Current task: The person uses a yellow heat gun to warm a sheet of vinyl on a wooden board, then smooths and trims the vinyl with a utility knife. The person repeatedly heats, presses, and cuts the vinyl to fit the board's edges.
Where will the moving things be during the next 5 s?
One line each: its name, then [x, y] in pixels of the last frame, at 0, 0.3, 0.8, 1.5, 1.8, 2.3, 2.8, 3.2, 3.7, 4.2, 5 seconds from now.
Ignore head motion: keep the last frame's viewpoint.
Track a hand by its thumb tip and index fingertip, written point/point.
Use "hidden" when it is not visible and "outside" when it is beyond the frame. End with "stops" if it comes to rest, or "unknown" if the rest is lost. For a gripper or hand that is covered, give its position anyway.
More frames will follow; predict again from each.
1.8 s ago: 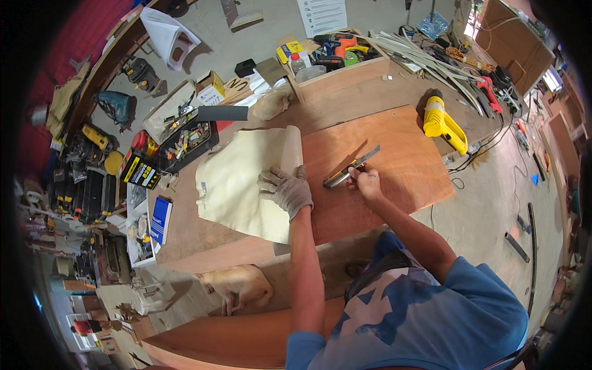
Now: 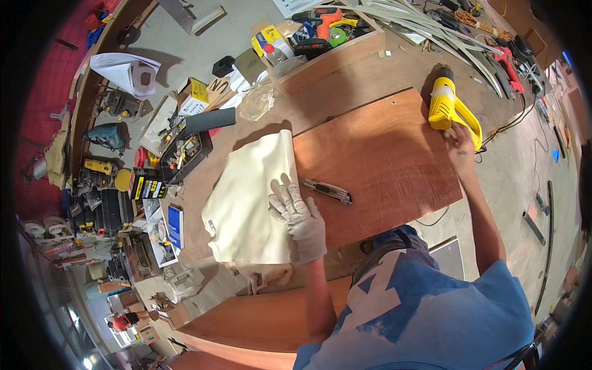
yellow heat gun: [449, 107] [449, 109] [447, 104] [519, 183] [468, 270] [373, 279] [325, 282] [330, 288] [324, 291] [323, 309] [221, 283]
cream vinyl sheet: [252, 203] [252, 203] [252, 203] [252, 203] [252, 203] [252, 203] [252, 203] [252, 203] [252, 203] [264, 211] [290, 214]
left hand: [310, 201]/[292, 187] [354, 246]/[354, 231] [317, 274]/[314, 273] [232, 223]/[217, 216] [260, 232]/[252, 212] [244, 222]/[232, 209] unknown
right hand: [446, 137]/[448, 124] [458, 150]/[466, 134] [450, 129]/[452, 112] [502, 195]/[502, 200] [460, 257]/[458, 262] [370, 279]/[369, 280] [320, 288]/[327, 289] [325, 289]/[330, 289] [316, 291]/[322, 292] [324, 304]/[327, 303] [235, 304]/[243, 284]

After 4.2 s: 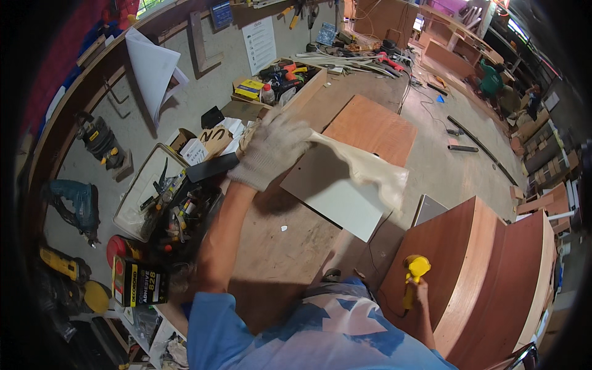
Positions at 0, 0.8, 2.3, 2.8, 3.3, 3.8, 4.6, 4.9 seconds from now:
yellow heat gun: [416, 275] [382, 244] [329, 176] [341, 162] [373, 177] [347, 162] [329, 179] [331, 168]
cream vinyl sheet: [359, 165] [381, 146] [394, 142] [408, 144] [407, 142] [404, 143] stops
left hand: [305, 146]/[308, 134] [354, 121]/[339, 113] [377, 104]/[370, 100] [383, 109]/[375, 103] [373, 102]/[370, 99] [372, 110]/[366, 105] [379, 111]/[376, 108] [380, 112]/[377, 107]
right hand: [410, 279]/[409, 278] [400, 270]/[381, 256] [324, 158]/[317, 164] [332, 141]/[325, 147] [389, 177]/[381, 185] [354, 161]/[345, 164] [321, 164]/[314, 172] [323, 153]/[317, 160]

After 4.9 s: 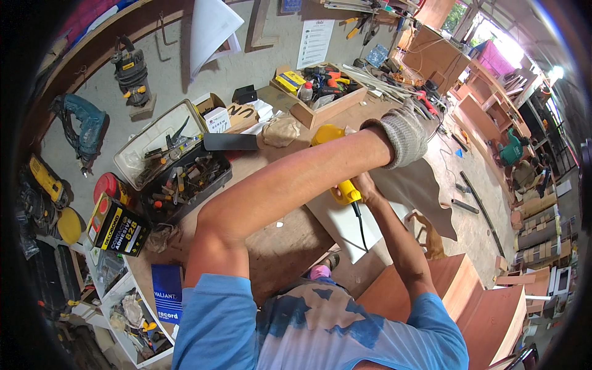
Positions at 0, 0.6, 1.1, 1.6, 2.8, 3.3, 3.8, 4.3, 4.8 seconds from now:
yellow heat gun: [341, 182] [353, 180] [367, 187] [359, 194] [337, 196] [354, 185] [340, 194] [369, 187] [383, 205]
cream vinyl sheet: [413, 185] [416, 181] [420, 182] [419, 188] [415, 190] [423, 191] [417, 191] [428, 191] [424, 190]
left hand: [407, 146]/[405, 141] [404, 145]/[404, 140] [410, 138]/[408, 132] [416, 147]/[424, 136] [413, 152]/[411, 146] [421, 156]/[421, 152] [416, 156]/[418, 151] [420, 154]/[421, 148] [425, 153]/[429, 147]
right hand: [338, 166]/[330, 171] [350, 148]/[341, 152] [372, 176]/[362, 182] [358, 176]/[349, 178] [332, 165]/[322, 179] [360, 150]/[348, 159] [333, 160]/[323, 172] [368, 163]/[357, 174] [396, 209]/[385, 213]

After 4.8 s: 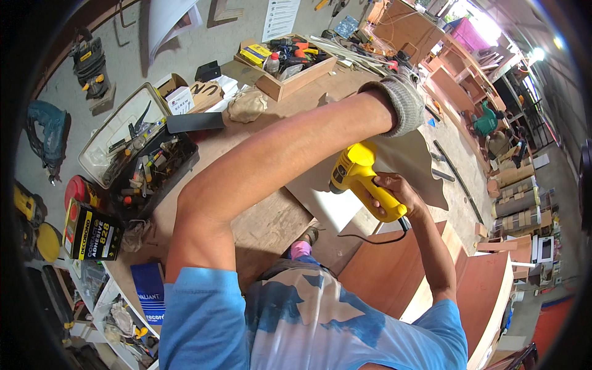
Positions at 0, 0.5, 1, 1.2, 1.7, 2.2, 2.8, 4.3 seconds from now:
yellow heat gun: [362, 174] [326, 162] [328, 162] [345, 163] [346, 179] [340, 171] [309, 174] [322, 164]
cream vinyl sheet: [405, 157] [400, 157] [401, 160] [403, 157] [400, 161] [397, 160] stops
left hand: [405, 119]/[408, 113] [390, 117]/[388, 111] [393, 119]/[390, 113] [396, 119]/[398, 113] [400, 118]/[402, 112] [399, 119]/[401, 114] [393, 119]/[394, 113] [384, 126]/[381, 120]
right hand: [376, 177]/[365, 183] [325, 142]/[313, 149] [320, 135]/[310, 144] [347, 143]/[335, 151] [365, 180]/[352, 185] [351, 168]/[341, 174] [301, 144]/[293, 159] [323, 147]/[312, 149]

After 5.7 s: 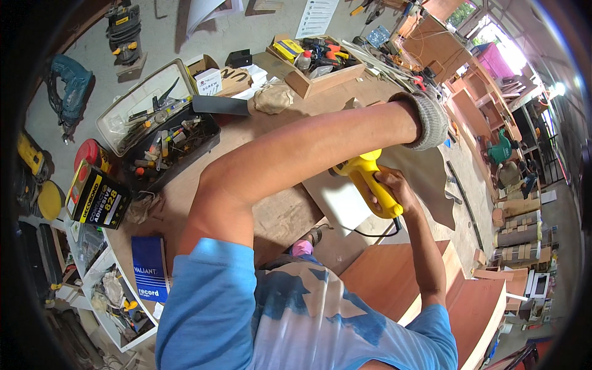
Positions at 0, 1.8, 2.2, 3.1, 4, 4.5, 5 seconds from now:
yellow heat gun: [365, 173] [331, 169] [340, 161] [378, 196] [368, 212] [321, 190] [358, 181]
cream vinyl sheet: [418, 171] [412, 174] [414, 175] [421, 178] [415, 184] [407, 175] [417, 177]
right hand: [378, 176]/[367, 176] [330, 143]/[321, 147] [341, 131]/[331, 134] [392, 214]/[379, 211] [385, 232]/[369, 230] [331, 178]/[318, 176] [362, 162]/[353, 167]

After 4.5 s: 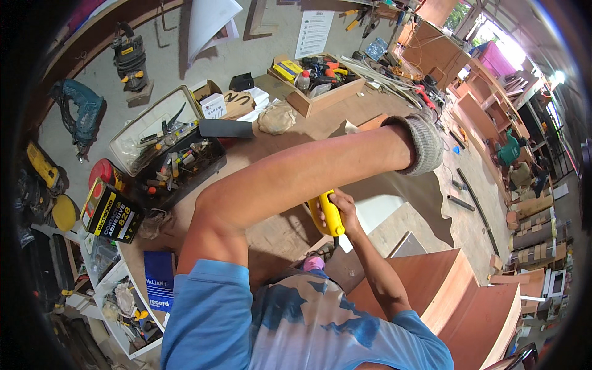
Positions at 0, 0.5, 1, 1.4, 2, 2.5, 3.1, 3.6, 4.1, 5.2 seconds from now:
yellow heat gun: [324, 206] [360, 196] [357, 197] [316, 195] [344, 201] [313, 194] [368, 230] [364, 237] [326, 202] [319, 230]
left hand: [419, 159]/[417, 154] [425, 157]/[426, 154] [424, 161]/[422, 157] [407, 156]/[406, 149] [414, 162]/[410, 158] [397, 163]/[390, 151] [402, 167]/[393, 156] [404, 167]/[392, 153] [393, 163]/[388, 161] [375, 144]/[377, 138]
right hand: [332, 194]/[321, 193] [363, 177]/[355, 182] [366, 184]/[355, 185] [318, 189]/[308, 187] [358, 200]/[345, 205] [318, 207]/[308, 197] [382, 250]/[369, 246] [376, 260]/[362, 253] [334, 217]/[324, 210] [321, 263]/[325, 238]

